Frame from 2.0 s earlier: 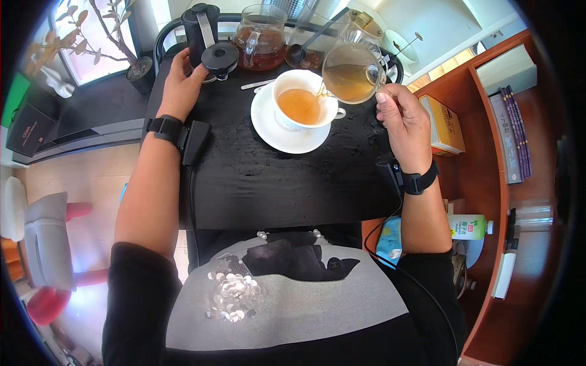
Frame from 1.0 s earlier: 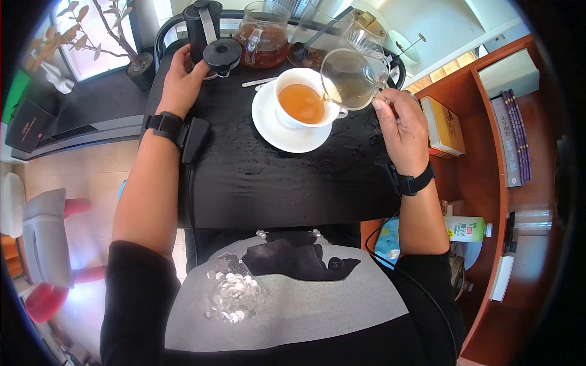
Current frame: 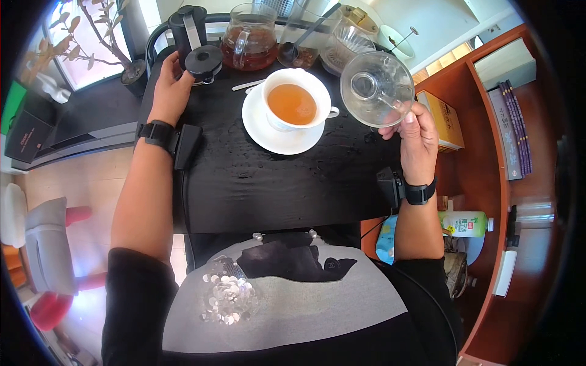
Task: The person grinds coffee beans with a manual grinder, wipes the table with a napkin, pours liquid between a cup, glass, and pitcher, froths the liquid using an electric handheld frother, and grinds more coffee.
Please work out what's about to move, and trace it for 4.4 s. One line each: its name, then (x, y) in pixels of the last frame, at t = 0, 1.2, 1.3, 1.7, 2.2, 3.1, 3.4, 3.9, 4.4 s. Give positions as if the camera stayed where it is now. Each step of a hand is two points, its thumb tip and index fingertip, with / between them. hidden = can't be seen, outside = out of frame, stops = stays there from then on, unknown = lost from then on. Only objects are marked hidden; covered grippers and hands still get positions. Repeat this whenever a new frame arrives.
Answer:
clear glass cup with handle: (375, 88) (341, 72) (337, 69) (339, 69) (347, 76) (355, 84) stops
metal gooseneck pitcher: hidden hidden hidden (414, 106) (414, 106) (414, 106) (414, 106) (401, 111) (394, 134)
left hand: (194, 66)/(181, 52) (193, 68)/(180, 53) (193, 66)/(181, 51) (192, 68)/(179, 53) (195, 67)/(180, 52) (188, 73)/(181, 55) stops
right hand: (408, 113)/(396, 107) (366, 101)/(374, 94) (360, 103)/(368, 93) (369, 97)/(375, 88) unknown

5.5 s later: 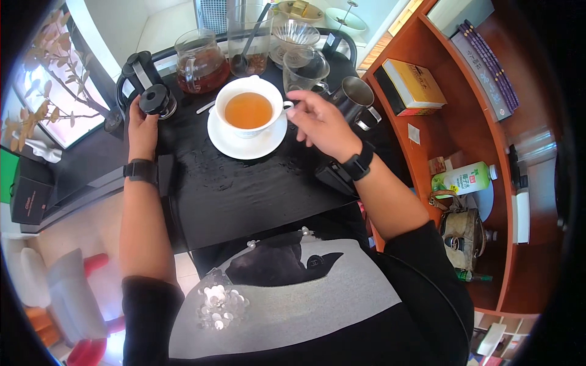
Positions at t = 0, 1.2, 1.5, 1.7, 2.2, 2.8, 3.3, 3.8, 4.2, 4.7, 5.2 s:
white teacup: (248, 106) (249, 108) (248, 108) (247, 108) (247, 108) (251, 105) (370, 83) (419, 93) (403, 94) (397, 85) (402, 76)
left hand: (155, 113)/(143, 93) (157, 108)/(147, 93) (156, 107)/(139, 96) (154, 114)/(134, 102) (91, 187)/(82, 181) (128, 221)/(120, 205) (114, 130)/(127, 120) (134, 117)/(142, 120) stops
right hand: (292, 110)/(291, 99) (289, 109)/(281, 122) (289, 108)/(280, 117) (288, 106)/(280, 115) (289, 108)/(281, 111) (291, 114)/(284, 120) (412, 106)/(402, 111) (448, 114)/(439, 114) (435, 105)/(428, 108) (428, 90)/(424, 97) (432, 79)/(428, 85)

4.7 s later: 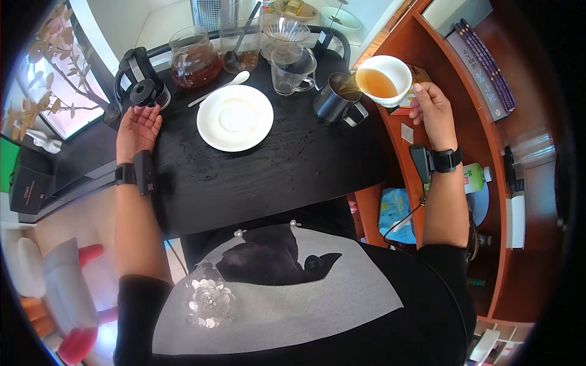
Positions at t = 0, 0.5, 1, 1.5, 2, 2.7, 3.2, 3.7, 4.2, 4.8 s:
white teacup: (384, 81) (388, 71) (382, 69) (371, 70) (360, 72) (337, 80) (239, 97) (232, 103) (223, 105) (223, 105)
black manual coffee grinder: (143, 78) (143, 78) (143, 78) (143, 78) (143, 78) (143, 78) (143, 78) (143, 78) (148, 82) (114, 105)
right hand: (417, 86)/(412, 93) (420, 75)/(417, 81) (414, 74)/(412, 79) (401, 76)/(404, 79) (388, 82)/(395, 78) (391, 94)/(380, 99) (272, 109)/(269, 118) (274, 117)/(269, 117) (187, 115)/(161, 82) (106, 182)/(78, 184)

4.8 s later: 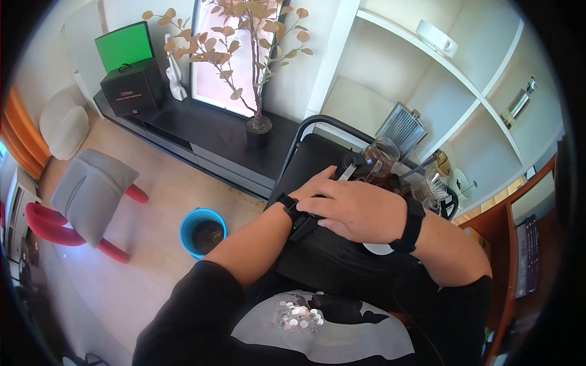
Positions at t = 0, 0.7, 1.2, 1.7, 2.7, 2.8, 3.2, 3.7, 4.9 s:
black manual coffee grinder: (350, 170) (343, 164) (340, 156) (343, 161) (340, 161) (339, 160) (340, 158) hidden (342, 147)
left hand: (347, 193)/(347, 175) (341, 189)/(338, 169) (337, 177)/(334, 160) (338, 185)/(331, 156) (339, 185)/(332, 157) (339, 186)/(332, 160) (340, 184)/(336, 160) stops
right hand: (327, 224)/(304, 204) (384, 141)/(384, 129) (327, 212)/(320, 192) (354, 118)/(357, 108) (297, 124)/(291, 110) (320, 113)/(317, 100) (400, 180)/(399, 163) (290, 174)/(278, 156) (313, 202)/(301, 178)

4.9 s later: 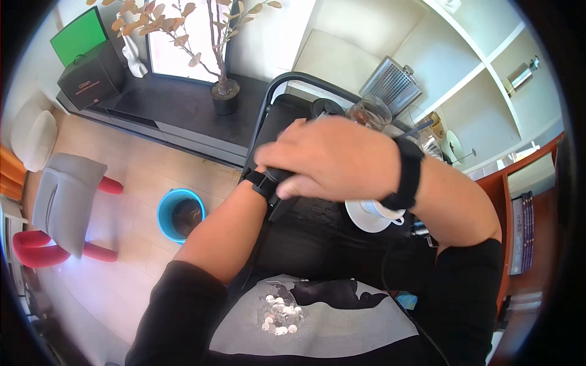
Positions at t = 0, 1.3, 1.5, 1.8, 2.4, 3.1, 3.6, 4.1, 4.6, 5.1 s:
black manual coffee grinder: (324, 111) (322, 119) (313, 137) (321, 124) (319, 123) (321, 123) (321, 122) (319, 122) (316, 130) (324, 123)
right hand: (290, 192)/(271, 160) (311, 196)/(291, 164) (249, 114)/(243, 98) (308, 61)/(306, 51) (392, 181)/(386, 158) (274, 65)/(278, 55) (386, 115)/(386, 103) (345, 208)/(336, 179) (254, 77)/(254, 62) (367, 88)/(367, 81)

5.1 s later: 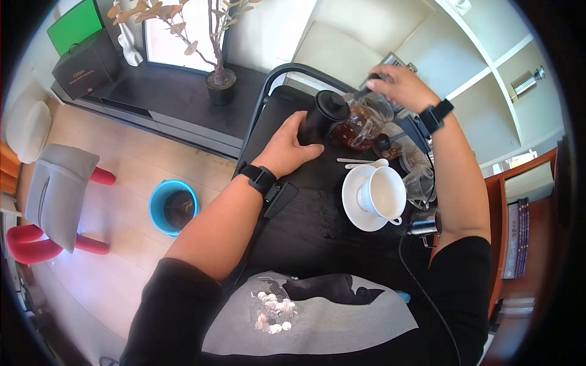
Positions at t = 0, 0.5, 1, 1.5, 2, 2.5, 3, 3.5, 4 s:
right hand: (370, 84)/(370, 76) (380, 196)/(378, 170) (245, 124)/(240, 97) (311, 52)/(319, 47) (389, 112)/(392, 106) (369, 205)/(367, 176) (253, 138)/(241, 105) (268, 61)/(256, 50) (287, 60)/(257, 46)

